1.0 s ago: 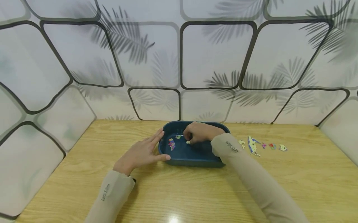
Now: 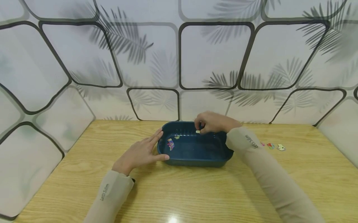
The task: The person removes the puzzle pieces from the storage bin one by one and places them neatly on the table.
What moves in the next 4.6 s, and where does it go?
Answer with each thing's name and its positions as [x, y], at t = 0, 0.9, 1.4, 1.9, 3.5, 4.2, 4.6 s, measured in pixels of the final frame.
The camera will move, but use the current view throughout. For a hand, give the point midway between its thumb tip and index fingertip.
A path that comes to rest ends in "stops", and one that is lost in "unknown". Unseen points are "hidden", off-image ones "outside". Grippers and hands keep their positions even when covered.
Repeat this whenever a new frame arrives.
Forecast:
tiny cream puzzle piece: [198, 131] [218, 128] [234, 129] [248, 131] [281, 140] [285, 144] [288, 146]
right hand: [198, 133] [218, 129] [234, 130] [247, 132] [283, 141] unknown

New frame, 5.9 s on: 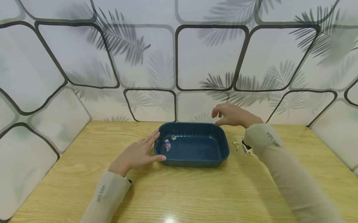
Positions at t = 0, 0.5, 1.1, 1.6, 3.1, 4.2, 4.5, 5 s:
small light green puzzle piece: [173, 138] [173, 138] [173, 138] [173, 138] [178, 143] stops
right hand: [213, 122] [202, 124] [191, 129] [187, 132] [180, 144] stops

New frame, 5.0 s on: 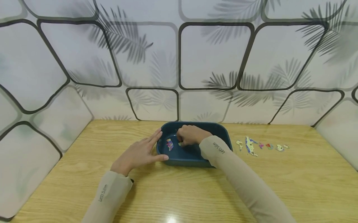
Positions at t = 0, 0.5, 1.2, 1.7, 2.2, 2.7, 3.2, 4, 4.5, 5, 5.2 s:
small light green puzzle piece: [180, 144] [183, 141] [190, 138] [194, 137] [204, 137] [213, 141] [233, 136] [268, 139] [290, 140] [296, 142] [297, 144]
right hand: [181, 144] [183, 142] [191, 139] [195, 139] [203, 139] [213, 143] [233, 137] [268, 141] [289, 142] [296, 144] [297, 144]

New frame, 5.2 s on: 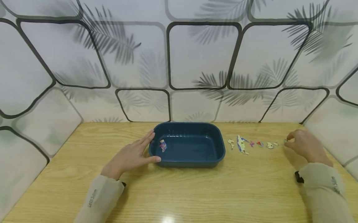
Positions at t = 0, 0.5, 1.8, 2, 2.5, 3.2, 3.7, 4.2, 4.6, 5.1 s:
right hand: [286, 142] [287, 144] [241, 118] [229, 116] [204, 117] [183, 125] [175, 132] [170, 139] [167, 143] [166, 146]

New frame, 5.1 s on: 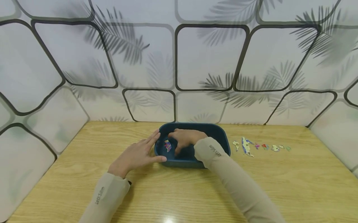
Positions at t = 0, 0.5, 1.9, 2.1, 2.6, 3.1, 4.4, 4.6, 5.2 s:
purple and pink puzzle piece: [168, 146] [168, 146] [167, 144] [168, 144] [175, 136] [183, 132] [210, 128] [214, 129] [222, 129]
right hand: [171, 146] [171, 146] [167, 146] [168, 146] [174, 139] [182, 134] [208, 131] [212, 130] [220, 132]

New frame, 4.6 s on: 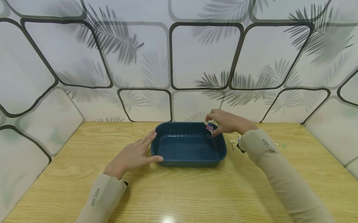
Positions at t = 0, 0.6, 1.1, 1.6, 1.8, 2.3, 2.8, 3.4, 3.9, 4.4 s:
purple and pink puzzle piece: [210, 128] [218, 128] [225, 130] [234, 129] [240, 130] [246, 130] [254, 132] [266, 133] [278, 137] [284, 139]
right hand: [208, 129] [217, 131] [223, 132] [232, 132] [237, 132] [244, 132] [252, 134] [264, 136] [276, 139] [284, 141]

